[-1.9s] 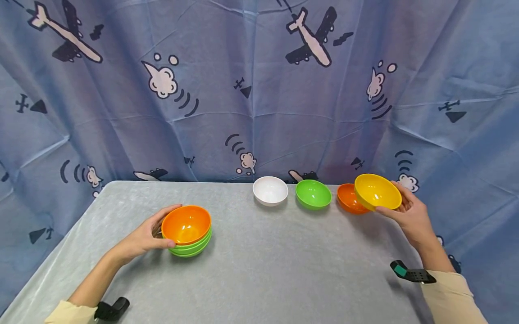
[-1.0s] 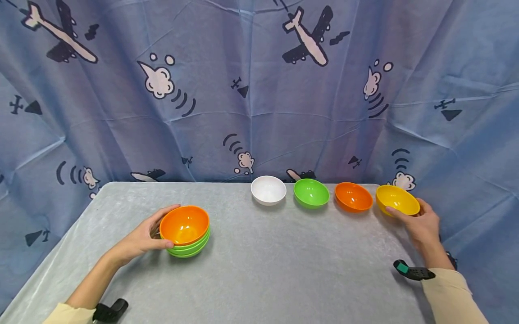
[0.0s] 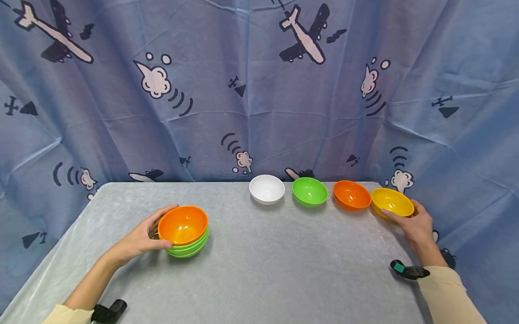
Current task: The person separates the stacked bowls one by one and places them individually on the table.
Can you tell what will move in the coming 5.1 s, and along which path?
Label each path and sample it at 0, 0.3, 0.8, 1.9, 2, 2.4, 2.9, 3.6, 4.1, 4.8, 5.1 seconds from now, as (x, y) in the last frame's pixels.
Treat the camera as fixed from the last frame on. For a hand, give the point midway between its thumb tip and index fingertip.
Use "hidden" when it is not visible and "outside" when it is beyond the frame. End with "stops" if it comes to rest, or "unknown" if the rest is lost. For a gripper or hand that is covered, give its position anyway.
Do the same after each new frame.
right hand: (407, 204) (406, 205) (408, 206) (397, 189) (391, 189) (355, 187) (323, 186) (280, 189) (258, 194) (223, 207) (211, 216)

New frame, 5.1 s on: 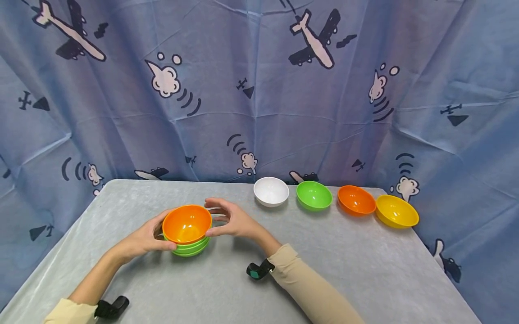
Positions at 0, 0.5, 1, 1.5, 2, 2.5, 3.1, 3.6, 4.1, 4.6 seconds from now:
orange bowl: (187, 224) (187, 224) (187, 223) (205, 201) (236, 197) (264, 197) (293, 200) (324, 207) (362, 221) (400, 239)
right hand: (215, 216) (204, 222) (203, 220) (222, 200) (251, 197) (278, 197) (307, 200) (337, 206) (376, 220) (414, 238)

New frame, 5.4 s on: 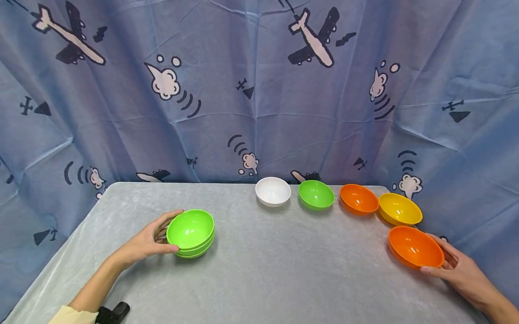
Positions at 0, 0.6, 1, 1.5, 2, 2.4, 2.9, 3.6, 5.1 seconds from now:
right hand: (430, 245) (434, 243) (435, 226) (408, 207) (370, 199) (342, 195) (308, 194) (261, 202) (206, 227)

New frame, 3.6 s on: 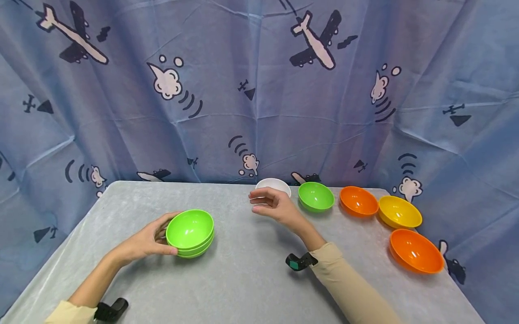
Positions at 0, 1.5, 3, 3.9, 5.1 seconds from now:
green bowl: (190, 229) (190, 228) (207, 208) (256, 206) (308, 218)
right hand: (261, 203) (205, 227) (224, 208) (270, 206) (322, 218)

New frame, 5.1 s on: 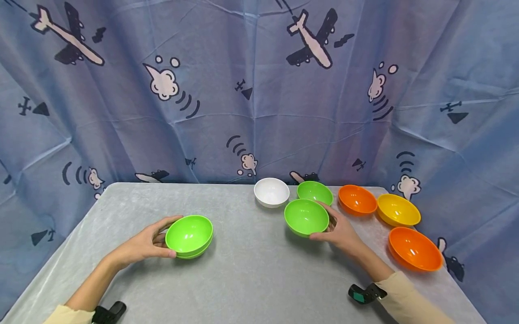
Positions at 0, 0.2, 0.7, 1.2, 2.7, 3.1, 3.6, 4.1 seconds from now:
green bowl: (307, 218) (317, 220) (344, 226) (357, 232) (359, 238) stops
right hand: (320, 217) (332, 220) (357, 225) (371, 230) (376, 220) (378, 207) (350, 199) (314, 197)

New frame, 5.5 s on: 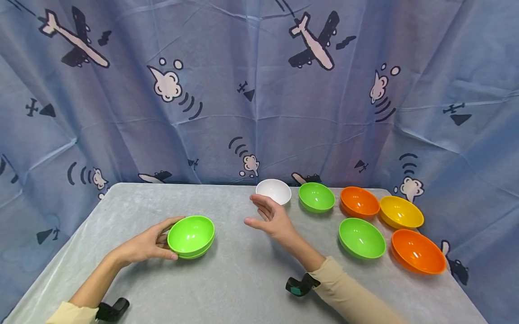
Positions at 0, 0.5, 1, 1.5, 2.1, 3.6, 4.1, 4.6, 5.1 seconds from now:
green bowl: (191, 235) (191, 235) (191, 235) (191, 235) (191, 235) (205, 220) (224, 219) (242, 220) (259, 219)
right hand: (258, 208) (238, 213) (223, 221) (211, 229) (206, 232) (222, 219) (240, 218) (257, 218) (274, 218)

